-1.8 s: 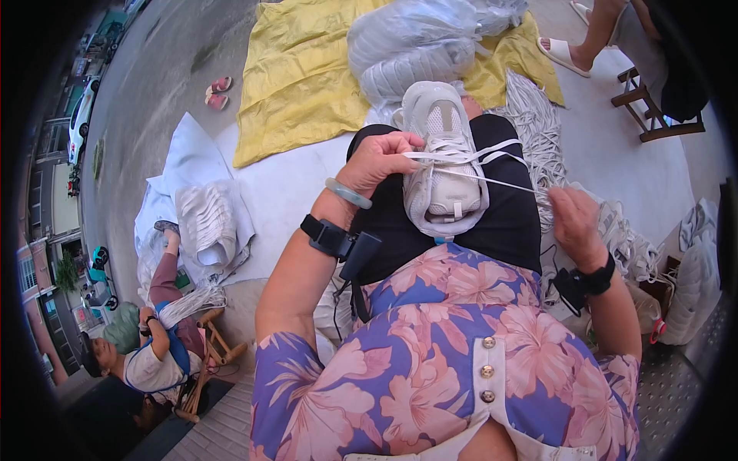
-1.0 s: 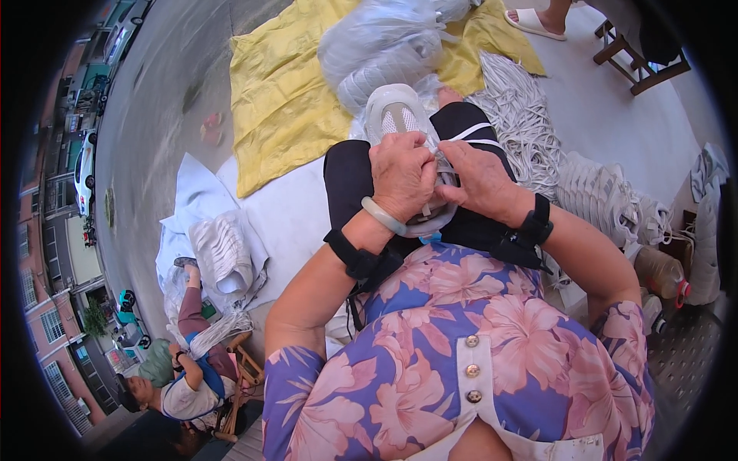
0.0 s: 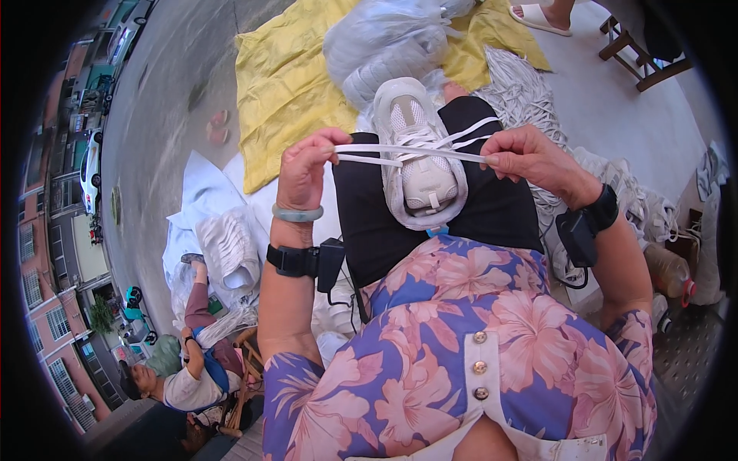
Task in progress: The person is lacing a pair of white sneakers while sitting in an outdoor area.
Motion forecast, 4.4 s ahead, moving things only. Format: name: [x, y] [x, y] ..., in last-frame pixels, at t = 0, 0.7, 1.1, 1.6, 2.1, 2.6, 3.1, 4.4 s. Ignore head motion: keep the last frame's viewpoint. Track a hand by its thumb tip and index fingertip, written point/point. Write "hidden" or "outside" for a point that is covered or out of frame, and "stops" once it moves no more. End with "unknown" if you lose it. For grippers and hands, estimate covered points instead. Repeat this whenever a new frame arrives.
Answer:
white shoelace: [420, 150] [419, 157] [413, 158] [417, 156] [426, 145] [438, 143] [423, 144] [422, 149]
left hand: [328, 154]/[340, 154] [394, 178]/[394, 174] [418, 174]/[420, 146] [417, 177]/[421, 174] [409, 177]/[405, 177] [425, 173]/[426, 169] [413, 172]/[413, 169] [398, 169]/[389, 164]
right hand: [487, 160]/[486, 170] [448, 176]/[450, 185] [418, 174]/[419, 179] [428, 170]/[427, 165] [445, 175]/[456, 161] [452, 171]/[463, 162] [440, 170]/[439, 159] [482, 173]/[478, 170]

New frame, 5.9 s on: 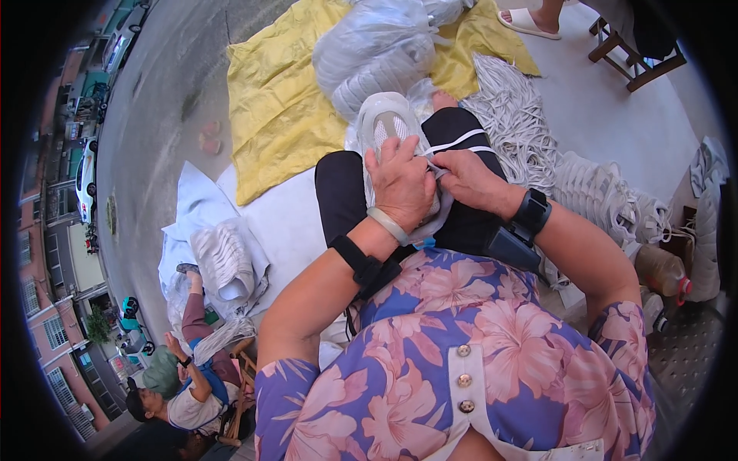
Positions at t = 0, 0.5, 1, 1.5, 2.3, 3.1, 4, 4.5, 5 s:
white sneaker: [400, 165] [402, 168] [399, 170] [401, 169] [404, 169] [402, 169] [386, 180] [395, 174] [403, 168]
white shoelace: [436, 157] [408, 167] [400, 169] [406, 166] [405, 169] [401, 172] [363, 206] [409, 174] [424, 163]
left hand: [427, 175]/[426, 168] [360, 206]/[361, 202] [315, 227]/[305, 217] [383, 197]/[380, 196] [323, 243]/[322, 244] [321, 242]/[316, 240] [313, 232]/[312, 233] [377, 186]/[382, 188] [406, 198]/[397, 184]
right hand: [440, 176]/[434, 174] [446, 181]/[429, 165] [437, 185]/[434, 165] [440, 144]/[445, 144] [431, 164]/[424, 162] [424, 150]/[429, 165] [396, 174]/[394, 191] unknown

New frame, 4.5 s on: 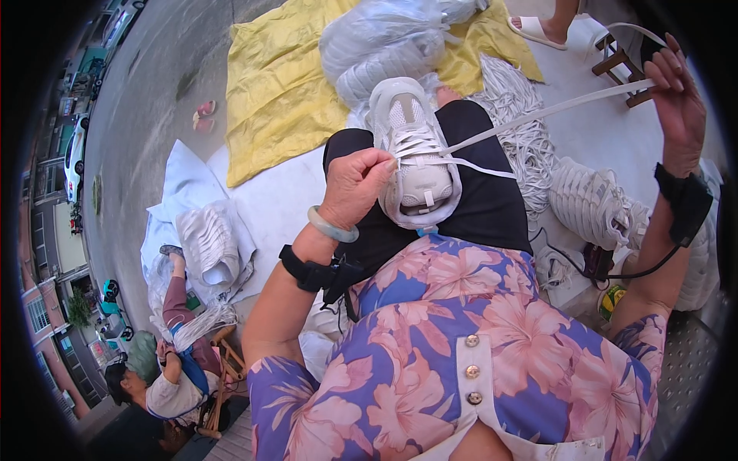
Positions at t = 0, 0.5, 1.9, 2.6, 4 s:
white shoelace: [432, 152] [441, 147] [415, 143] [416, 147] [421, 153]
left hand: [391, 165]/[395, 169] [417, 181]/[409, 166] [412, 175]/[414, 160] [411, 176]/[415, 164] [383, 173]/[388, 154]

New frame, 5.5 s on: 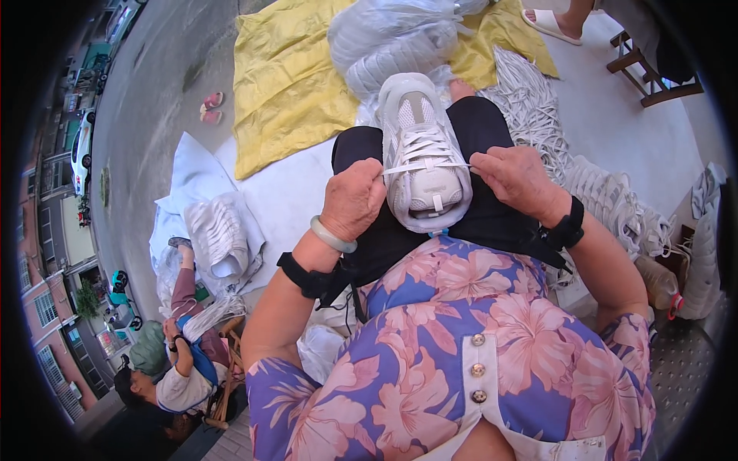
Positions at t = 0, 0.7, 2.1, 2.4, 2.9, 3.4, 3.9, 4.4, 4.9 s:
white shoelace: [426, 158] [425, 153] [440, 146] [440, 143] [436, 140] [396, 163] [395, 164] [405, 163] [419, 142]
left hand: [380, 178]/[378, 176] [326, 200]/[330, 196] [439, 180]/[440, 175] [433, 177]/[446, 160] [439, 177]/[446, 162] [376, 129]/[389, 124] [358, 142]/[372, 136] [420, 177]/[426, 191] [405, 154]/[411, 165]
right hand: [483, 173]/[484, 169] [535, 148]/[529, 142] [471, 152]/[470, 150] [468, 148]/[468, 145] [461, 150]/[464, 148] [430, 170]/[426, 161] [412, 178]/[415, 194] [421, 184]/[428, 203] [449, 171]/[436, 160]

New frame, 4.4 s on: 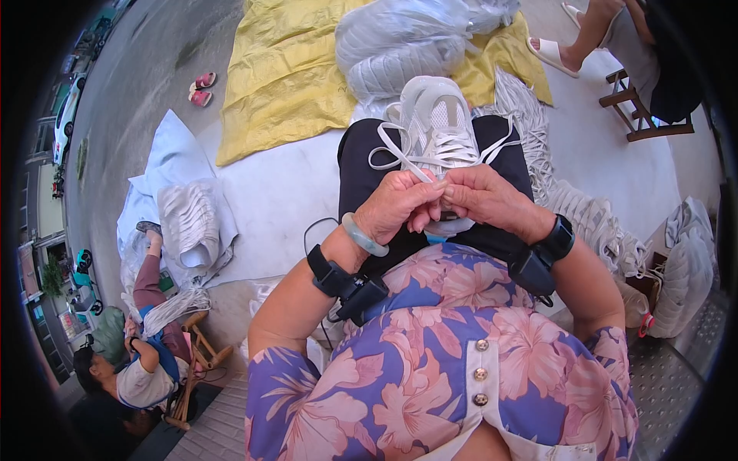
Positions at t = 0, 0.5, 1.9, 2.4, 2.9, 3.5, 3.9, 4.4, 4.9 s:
white shoelace: [424, 167] [435, 150] [434, 144] [447, 161] [444, 160] [447, 163] [476, 155] [472, 156] [452, 164]
left hand: [437, 183]/[440, 198] [419, 159]/[422, 171] [424, 184]/[429, 164] [420, 181]/[419, 169] [398, 158]/[399, 145] [408, 171]/[412, 163] [460, 173]/[459, 167] [462, 175]/[462, 165] [364, 205]/[361, 202]
right hand: [441, 189]/[443, 210] [461, 181]/[449, 169] [444, 183]/[445, 177] [565, 231]/[568, 231] [494, 204]/[495, 189] [555, 234]/[555, 224] [464, 201]/[476, 160] [478, 176]/[470, 167] [479, 189]/[474, 165]

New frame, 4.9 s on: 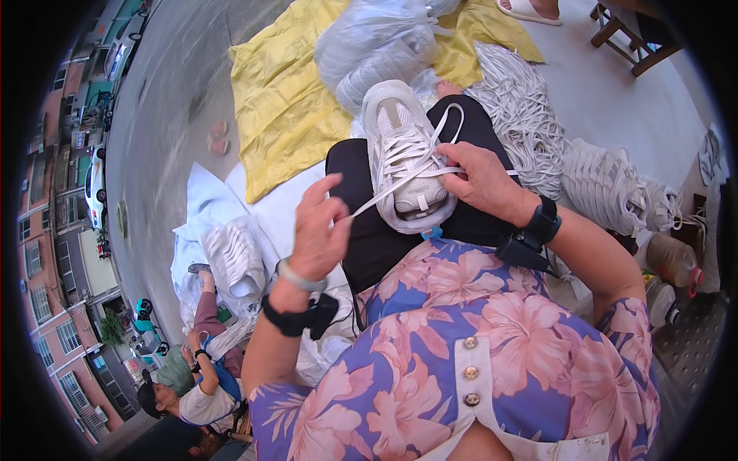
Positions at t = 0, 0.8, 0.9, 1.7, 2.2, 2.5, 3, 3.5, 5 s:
left hand: [343, 220]/[339, 218] [373, 192]/[369, 187] [378, 192]/[375, 189] [357, 224]/[355, 233] [401, 239]/[385, 235] [381, 241]/[380, 242] [324, 289]/[331, 294] [291, 244]/[290, 225] [356, 151]/[366, 157]
right hand: [447, 178]/[439, 155] [441, 148]/[441, 146] [440, 146]/[439, 151] [449, 169]/[455, 164] [452, 185]/[455, 177] [444, 192]/[454, 179] [441, 189]/[450, 177] [494, 163]/[496, 158] [442, 135]/[433, 137]

